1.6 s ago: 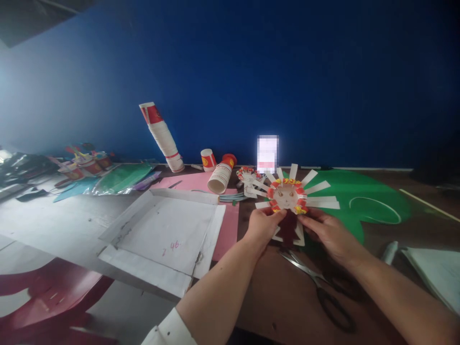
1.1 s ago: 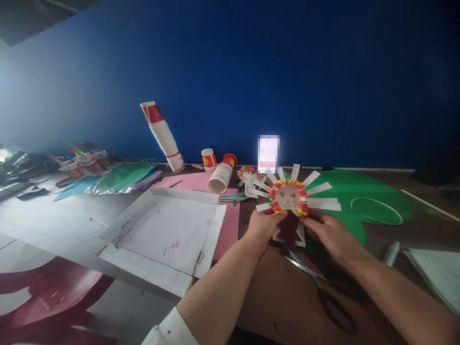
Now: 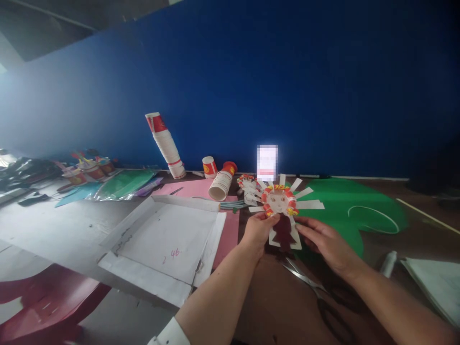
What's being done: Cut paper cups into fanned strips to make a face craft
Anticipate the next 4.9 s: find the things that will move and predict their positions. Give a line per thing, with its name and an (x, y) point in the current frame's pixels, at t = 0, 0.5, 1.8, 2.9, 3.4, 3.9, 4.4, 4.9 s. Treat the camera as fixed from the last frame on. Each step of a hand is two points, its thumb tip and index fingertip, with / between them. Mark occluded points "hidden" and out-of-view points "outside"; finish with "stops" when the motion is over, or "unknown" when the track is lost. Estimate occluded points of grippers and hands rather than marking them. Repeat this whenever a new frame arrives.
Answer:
left hand: (284, 214)/(279, 213) (280, 207)/(276, 207) (281, 204)/(276, 205) (282, 206)/(279, 208) (286, 209)/(283, 212) stops

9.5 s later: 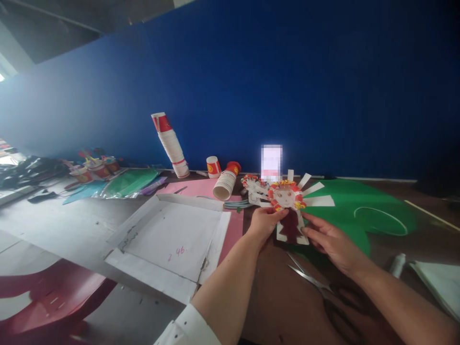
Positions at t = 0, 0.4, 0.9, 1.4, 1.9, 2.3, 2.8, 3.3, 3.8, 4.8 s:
paper cup face craft with fanned strips: (287, 204) (286, 204) (286, 205) (287, 204) (287, 204) (287, 205) (287, 205) (289, 206) (295, 208) (295, 210)
left hand: (291, 209)/(286, 212) (289, 208)/(285, 212) (288, 210)/(283, 211) (289, 211)/(283, 212) (290, 211)/(283, 215) (290, 210)/(285, 215) (289, 210)/(285, 215) (290, 211)/(285, 217) (296, 215)/(293, 217) (296, 218)/(289, 211)

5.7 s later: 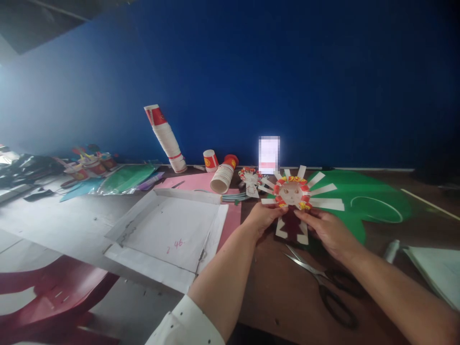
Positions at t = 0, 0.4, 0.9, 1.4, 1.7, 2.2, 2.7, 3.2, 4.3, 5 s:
left hand: (295, 208)/(288, 208) (293, 208)/(288, 207) (287, 216)/(282, 213) (295, 212)/(289, 208) (293, 212)/(288, 207) (292, 213)/(285, 212) (295, 214)/(286, 209) (295, 214)/(288, 210) (294, 213)/(289, 209) (291, 213)/(286, 211)

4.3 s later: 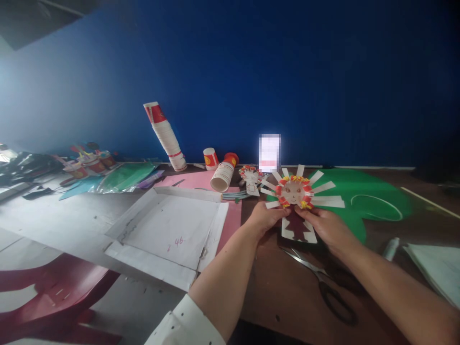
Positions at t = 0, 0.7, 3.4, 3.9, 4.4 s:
paper cup face craft with fanned strips: (294, 200) (294, 201) (285, 206) stops
white marker pen: (390, 250) (390, 250) (390, 250) (377, 237) (367, 228)
left hand: (294, 211)/(289, 207) (291, 211)/(287, 209) (284, 235)/(286, 238) stops

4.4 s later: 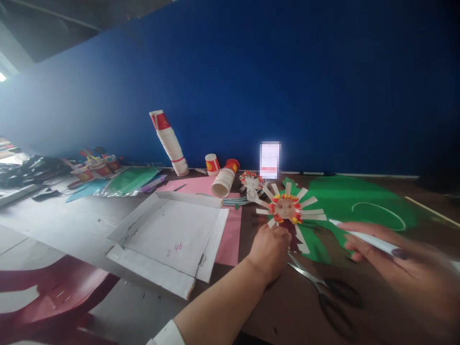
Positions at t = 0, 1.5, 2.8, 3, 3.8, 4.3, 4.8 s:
white marker pen: (368, 239) (309, 235) (341, 197) (336, 198) (320, 200) (320, 201) (360, 206)
right hand: (354, 240)/(341, 227) (309, 251)/(291, 232) (308, 207)/(327, 189) unknown

